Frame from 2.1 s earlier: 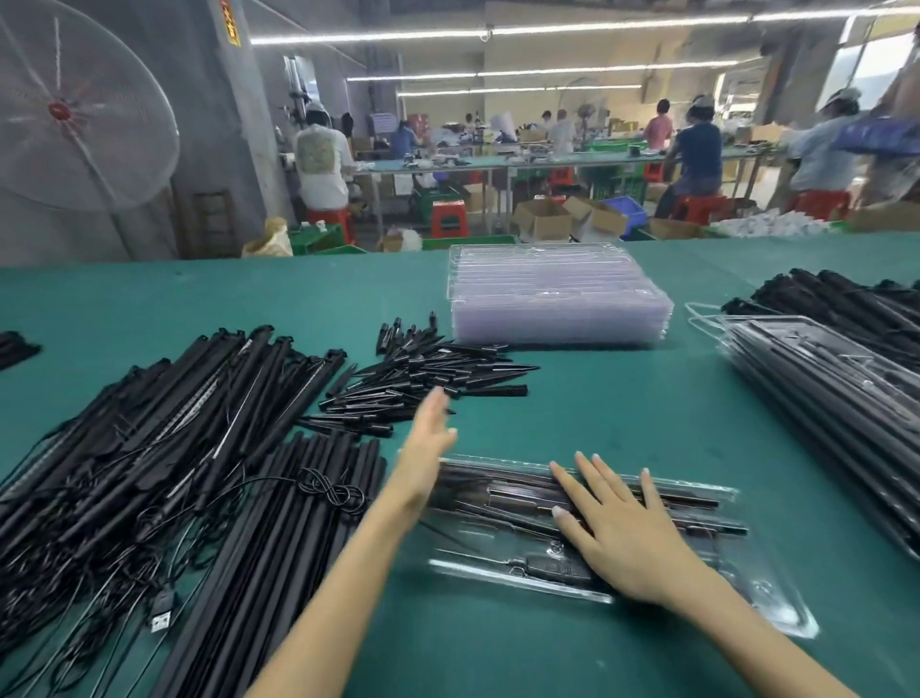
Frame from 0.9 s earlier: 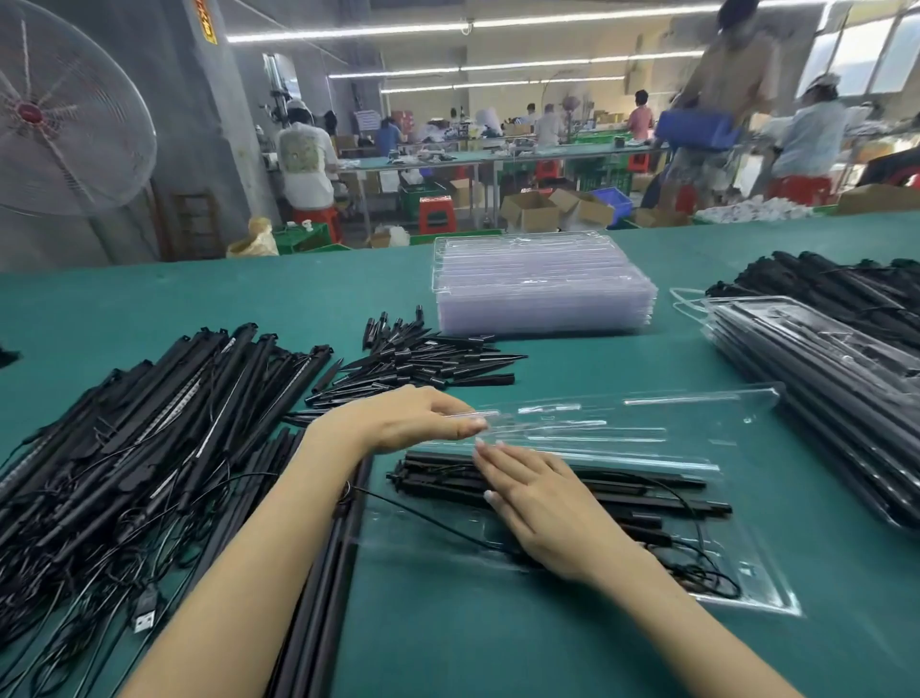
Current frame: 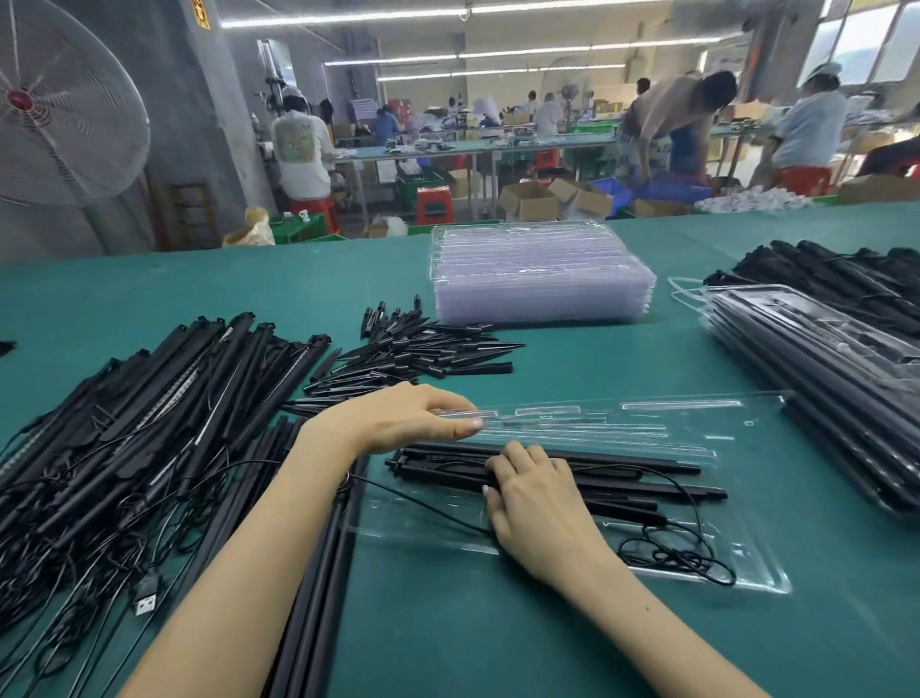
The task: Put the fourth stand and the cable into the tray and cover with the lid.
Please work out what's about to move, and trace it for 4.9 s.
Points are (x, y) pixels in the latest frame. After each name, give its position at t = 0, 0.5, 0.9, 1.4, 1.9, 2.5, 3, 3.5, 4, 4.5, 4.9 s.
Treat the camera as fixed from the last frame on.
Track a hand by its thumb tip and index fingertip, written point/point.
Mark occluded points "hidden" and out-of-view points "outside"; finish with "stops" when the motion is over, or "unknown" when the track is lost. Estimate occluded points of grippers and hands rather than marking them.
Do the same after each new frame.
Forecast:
clear plastic lid: (597, 427) (588, 447) (561, 493) (566, 495) (567, 495) (559, 497) (555, 497) (561, 503) (556, 500) stops
black cable with inline controller: (506, 541) (541, 540) (543, 545) (549, 542) (550, 543) (558, 540) stops
left hand: (489, 426)/(487, 419) (485, 453)/(499, 445) (478, 542)/(494, 476) (484, 525)/(493, 474) (484, 530)/(494, 476) (488, 537)/(496, 480) (551, 489)/(545, 469) (596, 498)/(595, 443) (590, 498)/(580, 431) (596, 494)/(586, 430) (468, 459)/(506, 427)
right hand: (482, 479)/(486, 461) (550, 522)/(532, 504) (742, 547)/(716, 536) (722, 587)/(714, 569) (717, 574)/(709, 573) (768, 555)/(765, 512) (728, 559)/(770, 587) (747, 559)/(770, 593) (742, 558)/(752, 572) (734, 537)/(763, 566) (730, 505)/(744, 468)

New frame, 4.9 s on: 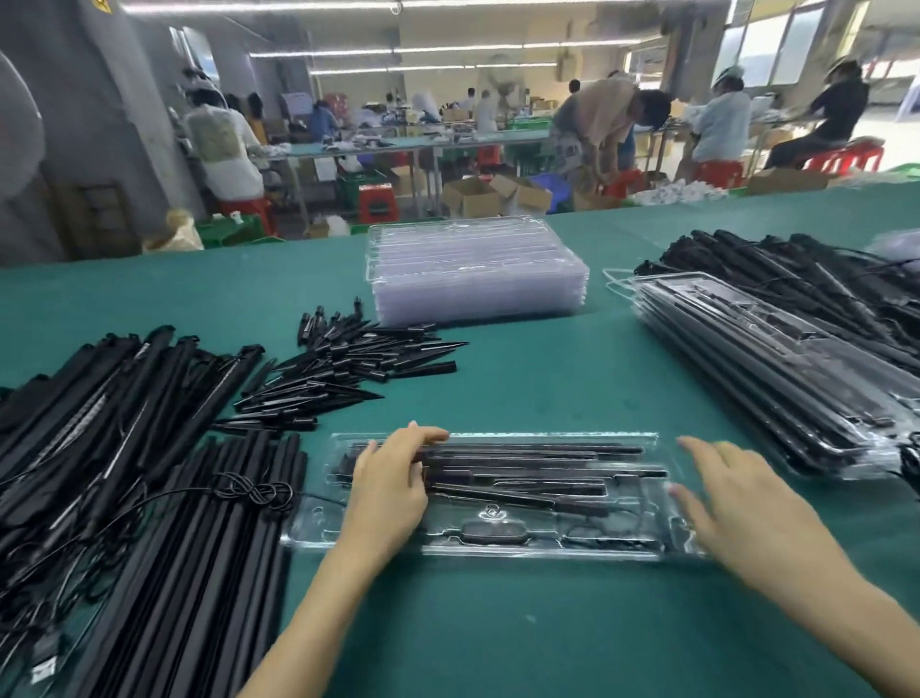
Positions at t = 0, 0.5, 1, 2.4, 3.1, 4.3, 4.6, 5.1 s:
clear plastic tray with black rods: (496, 494) (496, 494) (493, 480) (493, 481) (493, 481) (515, 479) (512, 473) (527, 476)
clear plastic lid: (496, 494) (504, 496) (495, 475) (495, 473) (494, 474) (519, 472) (516, 466) (530, 470)
black cable with inline controller: (493, 533) hidden hidden (482, 510) (488, 508) (499, 502) (506, 496) (512, 509)
left hand: (408, 465)/(445, 429) (459, 472)/(462, 430) (453, 499)/(484, 454) (459, 497)/(478, 465) (455, 486)/(471, 459) (406, 516)/(402, 448) (327, 532)/(320, 492) (357, 494)/(367, 515)
right hand: (657, 485)/(667, 449) (490, 543)/(501, 523) (517, 484)/(510, 491) (523, 471)/(514, 493) (521, 477)/(522, 499) (532, 476)/(522, 501) (542, 466)/(538, 489) (540, 483)/(540, 500)

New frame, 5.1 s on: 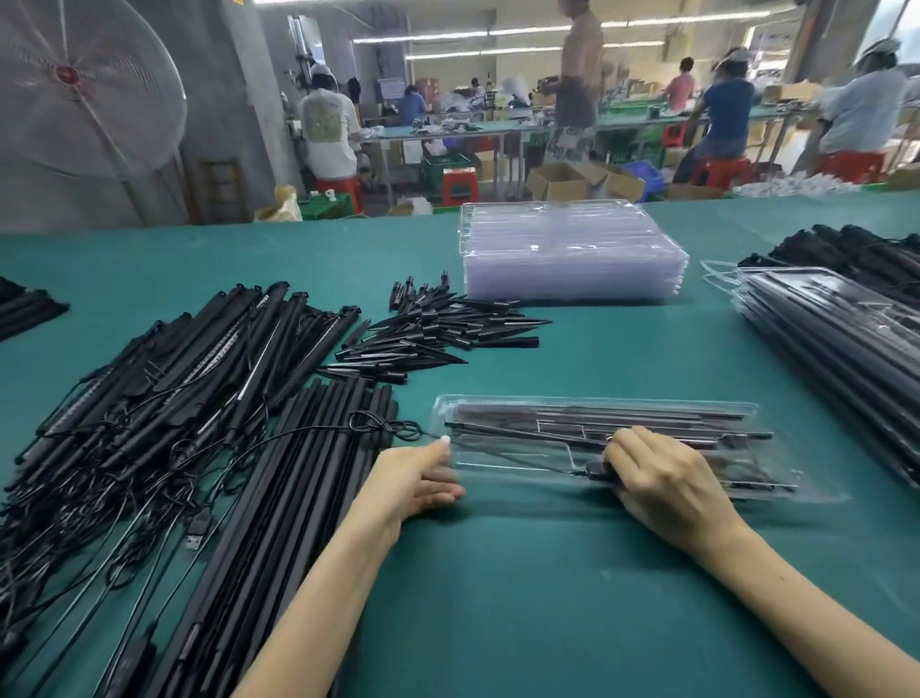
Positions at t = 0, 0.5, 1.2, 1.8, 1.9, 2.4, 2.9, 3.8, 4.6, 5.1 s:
black cable with inline controller: (604, 472) (608, 473) (614, 472) (611, 471) (612, 471) (636, 470) (639, 463) (634, 471) (629, 490) (627, 492)
left hand: (450, 442)/(457, 462) (443, 461)/(449, 460) (455, 458)/(451, 477) (450, 456)/(456, 470) (450, 458)/(455, 470) (457, 478)/(467, 482) (407, 490)/(414, 465) (444, 493)/(442, 480) (435, 482)/(425, 442) (436, 463)/(427, 445)
right hand: (625, 460)/(626, 474) (632, 472)/(627, 471) (640, 487)/(633, 469) (636, 490)/(630, 468) (633, 493)/(630, 468) (478, 497)/(464, 475) (463, 459)/(473, 474) (448, 470)/(462, 478) (459, 472)/(461, 490) (452, 477)/(457, 495)

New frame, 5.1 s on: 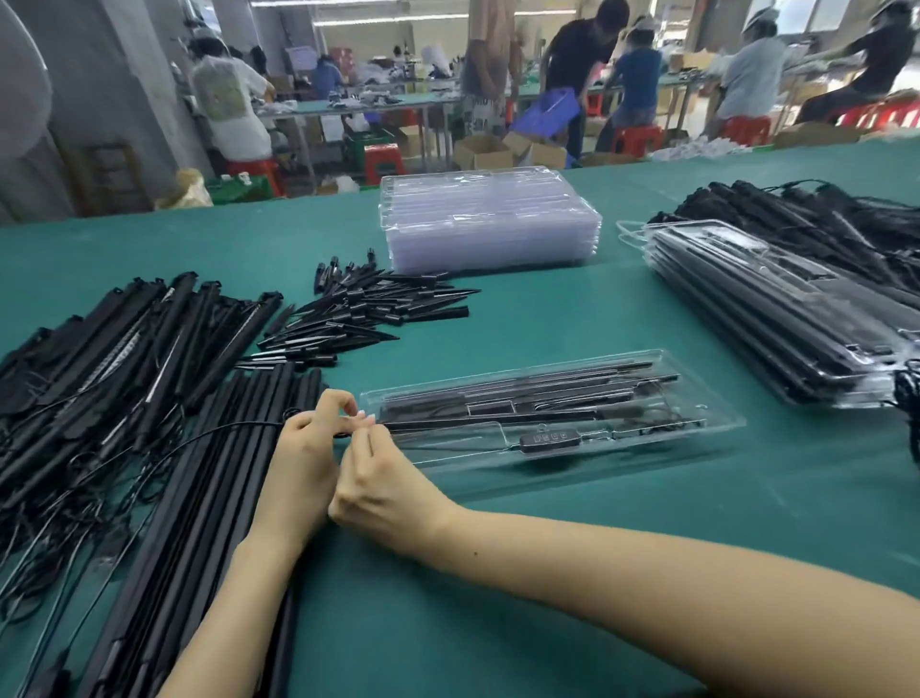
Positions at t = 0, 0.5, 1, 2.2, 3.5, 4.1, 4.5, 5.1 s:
clear plastic tray with black rods: (535, 414) (533, 418) (529, 419) (531, 420) (517, 424) (521, 423) (526, 401) (542, 387)
clear plastic lid: (535, 412) (533, 415) (529, 416) (531, 418) (517, 421) (521, 420) (526, 398) (542, 384)
black cable with inline controller: (549, 440) (547, 445) (544, 452) (537, 451) (541, 448) (542, 445) (542, 424) (539, 421)
left hand: (367, 439)/(354, 422) (359, 439)/(351, 421) (311, 461)/(352, 407) (370, 404)/(348, 370) (392, 398)/(335, 409) (339, 439)/(317, 498) (375, 397)/(377, 413) (380, 392)/(386, 411)
right hand: (378, 448)/(391, 467) (358, 482)/(366, 502) (409, 484)/(417, 412) (567, 351)/(569, 326) (620, 377)/(671, 341) (634, 375)/(672, 361) (645, 375)/(677, 361) (669, 346)/(668, 366)

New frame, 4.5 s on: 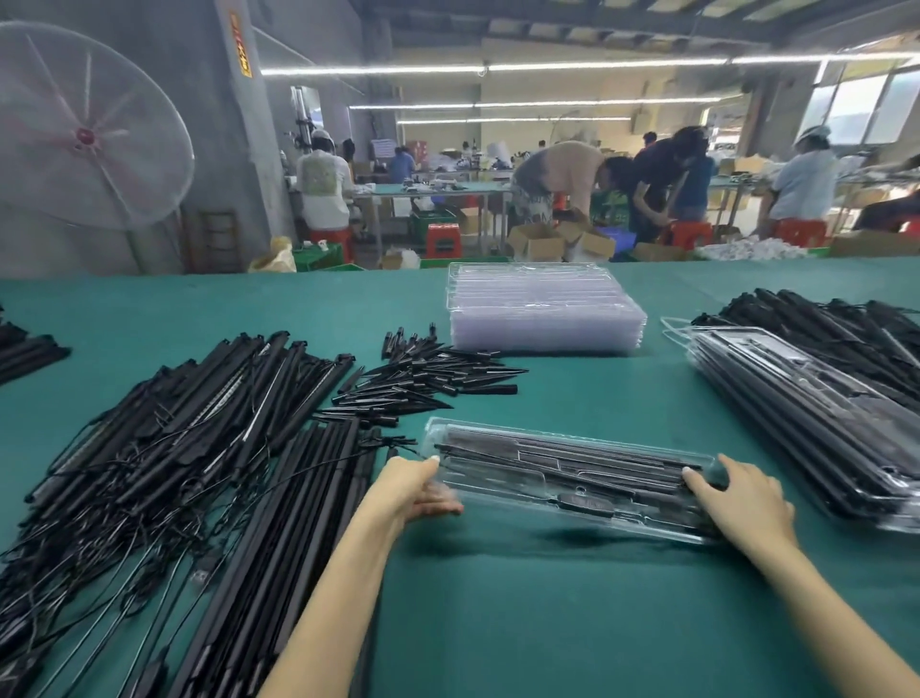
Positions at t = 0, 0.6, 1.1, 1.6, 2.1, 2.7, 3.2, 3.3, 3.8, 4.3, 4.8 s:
clear plastic tray with black rods: (572, 481) (588, 469) (581, 472) (552, 450) (539, 448) (525, 447) (533, 461) (528, 462) (530, 452) (525, 449) (527, 461)
clear plastic lid: (572, 478) (588, 467) (581, 469) (552, 447) (540, 445) (526, 444) (533, 459) (528, 460) (530, 449) (526, 446) (528, 458)
black cable with inline controller: (586, 505) (583, 502) (565, 498) (550, 486) (526, 469) (503, 478) (518, 485) (513, 485) (508, 457) (514, 471) (519, 485)
left hand: (438, 460)/(438, 475) (440, 456)/(444, 474) (427, 456)/(430, 467) (414, 449)/(419, 452) (540, 457)/(533, 464) (517, 466)/(503, 469) (520, 469)/(512, 471) (518, 469)/(512, 470) (486, 467)/(501, 477) (492, 478)/(503, 451) (489, 489)/(493, 480)
right hand: (688, 470)/(721, 460) (713, 444)/(712, 463) (692, 458)/(683, 462) (680, 466)/(669, 429) (664, 459)/(654, 430) (648, 456)/(641, 426) (536, 500)/(516, 465) (534, 490)/(522, 471) (549, 476)/(540, 476) (531, 439)/(528, 465) (532, 467)/(531, 480)

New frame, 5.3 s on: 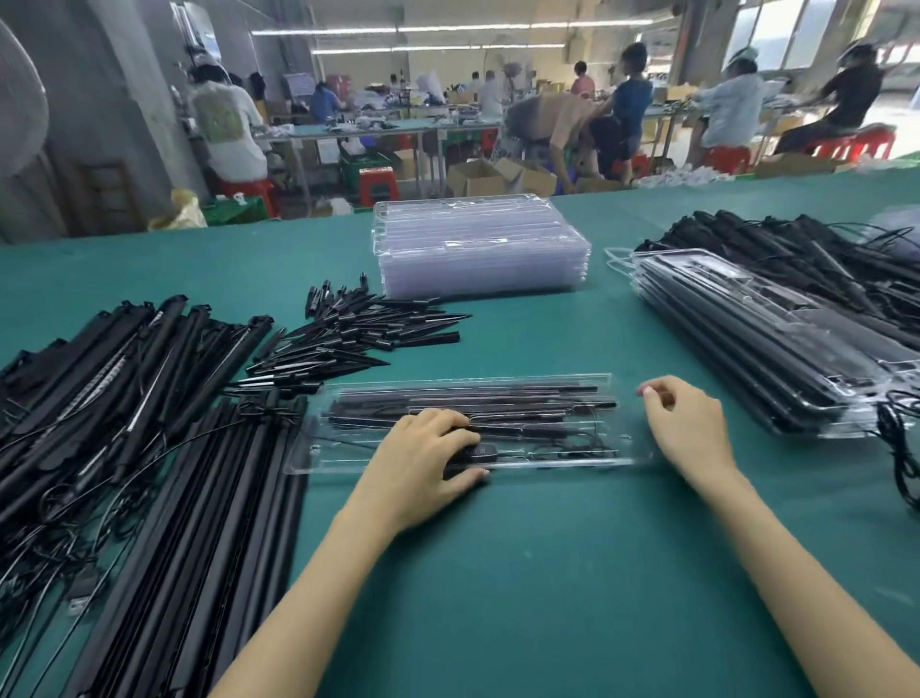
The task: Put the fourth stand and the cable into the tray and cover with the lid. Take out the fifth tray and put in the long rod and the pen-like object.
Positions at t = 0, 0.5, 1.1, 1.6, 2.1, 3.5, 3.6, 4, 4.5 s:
clear plastic tray with black rods: (471, 425) (471, 417) (471, 413) (472, 413) (504, 384) (818, 258) (823, 265) (774, 309) (761, 303)
clear plastic lid: (471, 422) (471, 414) (471, 410) (472, 410) (504, 382) (825, 253) (829, 260) (779, 305) (766, 299)
black cable with inline controller: (471, 455) (478, 443) (476, 437) (478, 438) (497, 416) (878, 238) (880, 246) (820, 299) (803, 296)
left hand: (488, 467)/(482, 432) (489, 453)/(467, 437) (435, 472)/(457, 431) (436, 438)/(456, 447) (380, 455)/(421, 403) (851, 294)/(815, 301) (884, 275)/(822, 295) (840, 316)/(729, 290) (785, 314)/(710, 335)
right hand: (646, 390)/(636, 395) (628, 416)/(631, 446) (627, 416)/(631, 434) (626, 413)/(630, 431) (667, 369)/(637, 379) outside/(899, 294) outside (871, 320)/(866, 310) (846, 316)/(846, 308)

